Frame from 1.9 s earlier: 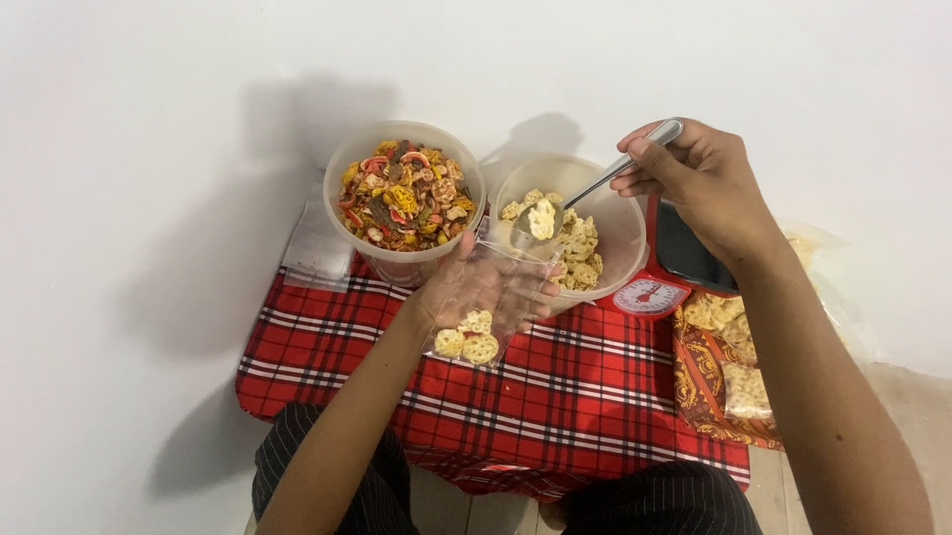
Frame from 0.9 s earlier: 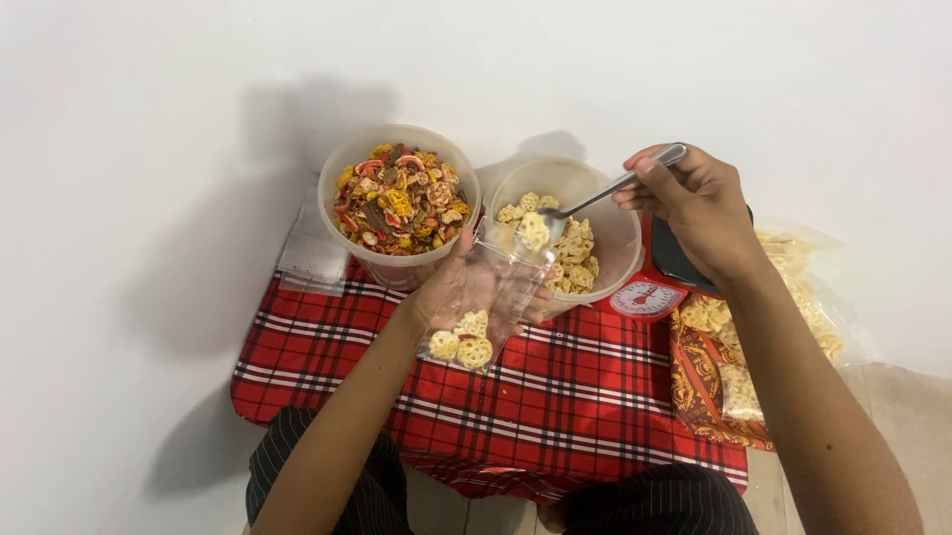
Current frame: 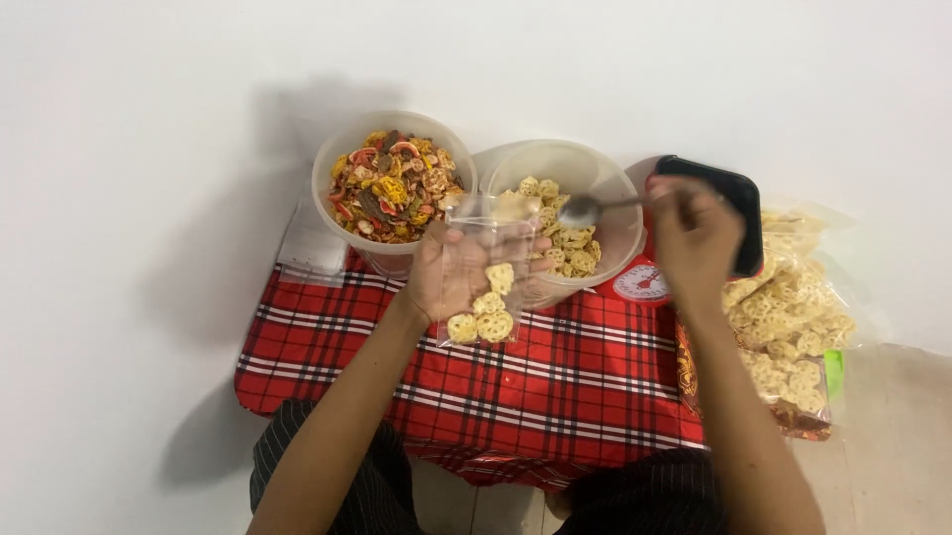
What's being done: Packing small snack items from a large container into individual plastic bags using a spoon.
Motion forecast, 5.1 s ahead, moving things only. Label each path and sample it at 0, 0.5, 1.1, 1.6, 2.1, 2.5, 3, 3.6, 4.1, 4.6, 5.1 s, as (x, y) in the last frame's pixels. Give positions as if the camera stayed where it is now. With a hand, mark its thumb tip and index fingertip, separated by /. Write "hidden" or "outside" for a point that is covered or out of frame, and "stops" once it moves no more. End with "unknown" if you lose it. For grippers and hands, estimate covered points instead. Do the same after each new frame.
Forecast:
metal spoon: (613, 205) (571, 232) stops
small clear zip bag of snacks: (488, 272) (503, 264) (501, 268) (514, 269) (524, 257) (515, 267) (513, 266) (512, 278) (479, 289) (461, 299) (442, 281)
left hand: (458, 227)/(531, 225) (477, 215)/(490, 225) (522, 277)/(520, 264) (516, 272)/(518, 268) (515, 269)/(516, 260) (515, 282)/(515, 270) (521, 280)/(520, 273) (526, 299)/(522, 282) (410, 232)/(514, 239) (404, 238)/(509, 239) (374, 233)/(500, 226)
right hand: (658, 191)/(651, 201) (530, 321)/(533, 274) (526, 317)/(519, 288) (537, 313)/(538, 292) (545, 297)/(551, 282) (544, 308)/(546, 294) (536, 304)/(535, 286) (535, 309)/(537, 298) (510, 332)/(496, 309) (490, 354)/(473, 325) (592, 227)/(593, 226)

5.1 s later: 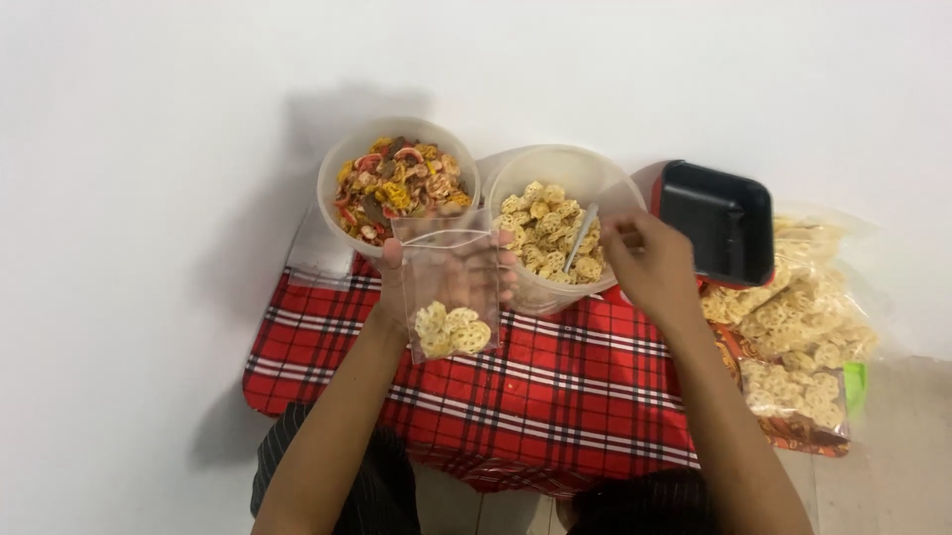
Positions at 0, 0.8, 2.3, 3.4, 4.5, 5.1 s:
metal spoon: (579, 239) (604, 184) (613, 202) (599, 202) (546, 276) (637, 180)
small clear zip bag of snacks: (448, 288) (454, 269) (462, 274) (497, 311) (498, 321) (493, 305)
left hand: (380, 241)/(508, 232) (388, 222)/(509, 205) (405, 207)/(515, 206) (483, 229)/(564, 292) (488, 249)/(575, 297) (457, 233)/(560, 269)
right hand: (602, 233)/(604, 232) (626, 166)/(627, 162) (646, 176)/(646, 167) (627, 176)/(623, 167) (579, 263)/(552, 254) (694, 163)/(693, 149)

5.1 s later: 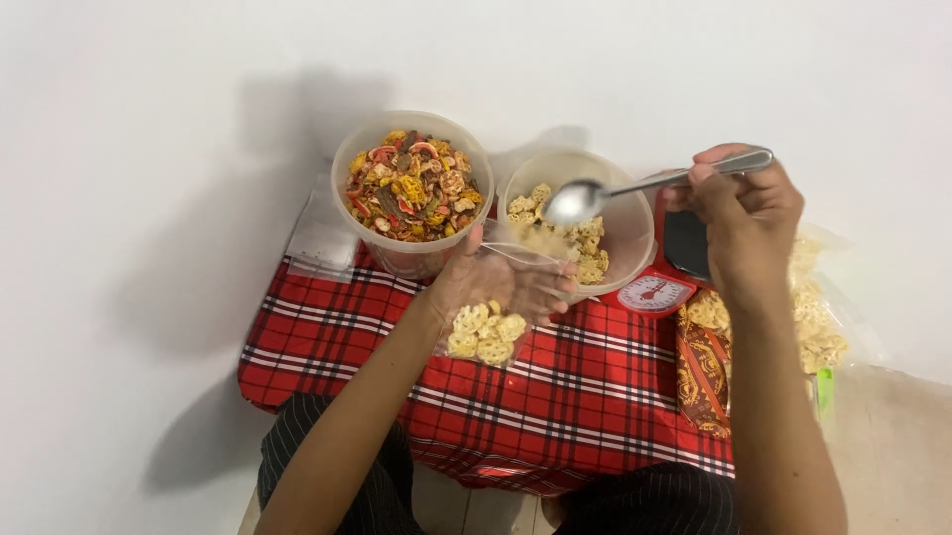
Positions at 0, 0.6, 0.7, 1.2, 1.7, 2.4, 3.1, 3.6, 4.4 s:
metal spoon: (650, 181) (597, 213) (601, 202) (582, 224) (588, 218) (607, 202) (636, 189) (553, 229) (603, 236)
small clear zip bag of snacks: (503, 296) (468, 257) (467, 257) (469, 263) (472, 266) (478, 266) (495, 293) (498, 290) (502, 284)
left hand: (472, 223)/(567, 263) (404, 188)/(522, 209) (405, 187)/(523, 210) (408, 252)/(528, 209) (419, 269)/(531, 211) (431, 185)/(532, 212) (491, 222)/(549, 268) (472, 219)/(527, 236) (480, 234)/(558, 232)
right hand: (703, 169)/(704, 156) (605, 200)/(600, 199) (608, 199)/(602, 191) (589, 213)/(583, 211) (602, 204)/(596, 200) (642, 184)/(634, 178) (673, 161)/(664, 159) (576, 205)/(563, 201) (631, 224)/(631, 237)

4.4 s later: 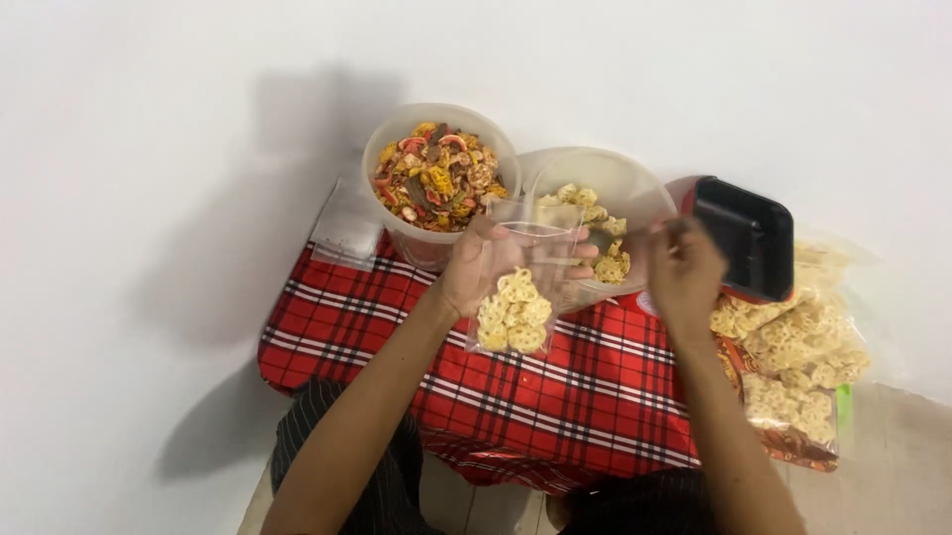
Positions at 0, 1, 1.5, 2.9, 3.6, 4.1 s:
small clear zip bag of snacks: (522, 279) (538, 303) (553, 298) (567, 318) stops
left hand: (503, 227)/(581, 230) (554, 283)/(554, 271) (556, 293)/(551, 288) (545, 279)/(581, 296) (570, 300)/(558, 307) (556, 283)/(560, 302)
right hand: (656, 226)/(655, 239) (559, 330)/(555, 291) (581, 320)/(571, 287) (569, 334)/(568, 315) (579, 311)/(577, 291) (558, 330)/(557, 324)

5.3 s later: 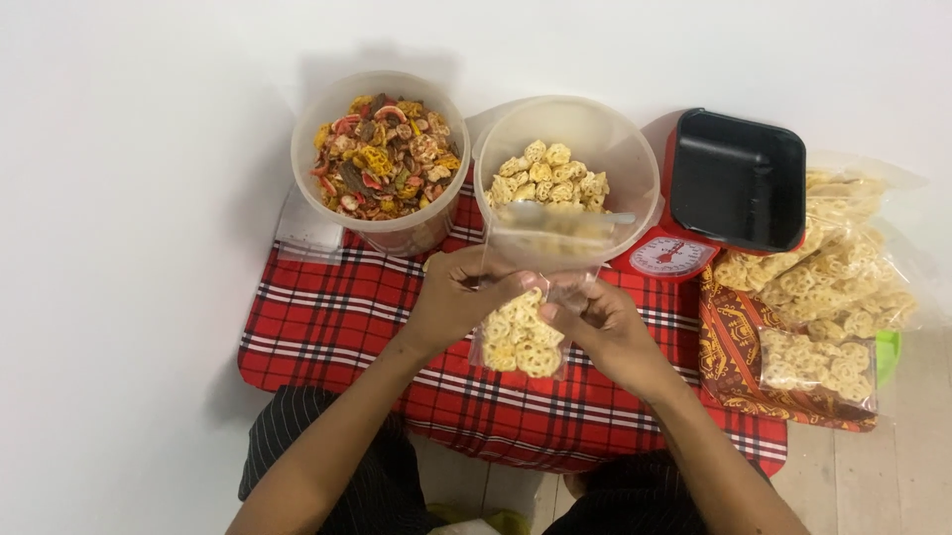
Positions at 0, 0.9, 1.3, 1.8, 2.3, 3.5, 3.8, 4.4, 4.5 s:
metal spoon: (568, 217) (568, 217) (568, 217) (568, 217) (568, 220) (577, 175) (590, 166) (588, 127) (570, 138)
small clear zip bag of snacks: (534, 294) (531, 302) (498, 333) (461, 295) (448, 231) (438, 225) (443, 230) (475, 287) (473, 291)
left hand: (528, 284)/(525, 276) (529, 295)/(526, 291) (417, 239)/(542, 271) (383, 260)/(517, 239) (369, 169)/(489, 160) (387, 161)/(495, 153) (368, 171)/(485, 160) (438, 206)/(548, 252) (438, 205)/(548, 253)
right hand: (545, 315)/(538, 287) (550, 326)/(538, 293) (519, 358)/(500, 327) (555, 347)/(526, 315) (595, 225)/(598, 216) (604, 165)/(594, 154) (627, 151)/(630, 141) (645, 95)/(645, 78) (624, 106)/(623, 90)

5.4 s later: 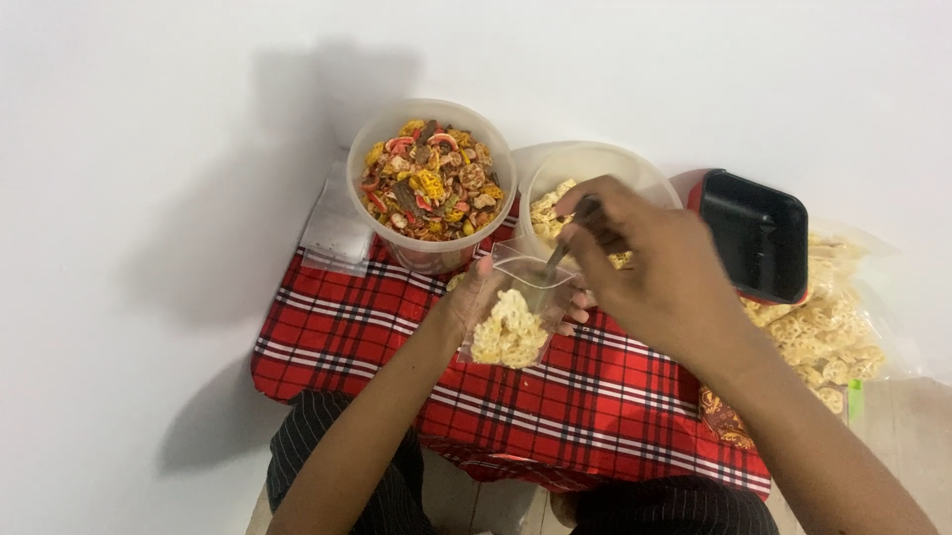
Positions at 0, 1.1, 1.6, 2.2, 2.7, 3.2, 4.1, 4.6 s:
metal spoon: (562, 247) (557, 265) (566, 274) (567, 260) (690, 186) (605, 216) (617, 204) (593, 218)
small clear zip bag of snacks: (518, 305) (504, 318) (503, 323) (506, 324) (506, 314) (480, 291) stops
left hand: (480, 261)/(583, 283) (467, 274)/(575, 281) (469, 271)/(583, 284) (478, 270)/(582, 281) (470, 259)/(587, 281) (420, 241)/(481, 213) (415, 232)/(516, 221) (418, 237)/(478, 218)
right hand: (574, 236)/(563, 213) (599, 268)/(590, 246) (602, 262)/(603, 237) (600, 248)/(603, 226) (743, 158)/(766, 150) (612, 205)/(615, 201) (650, 194)/(651, 187) (613, 203)/(613, 199)

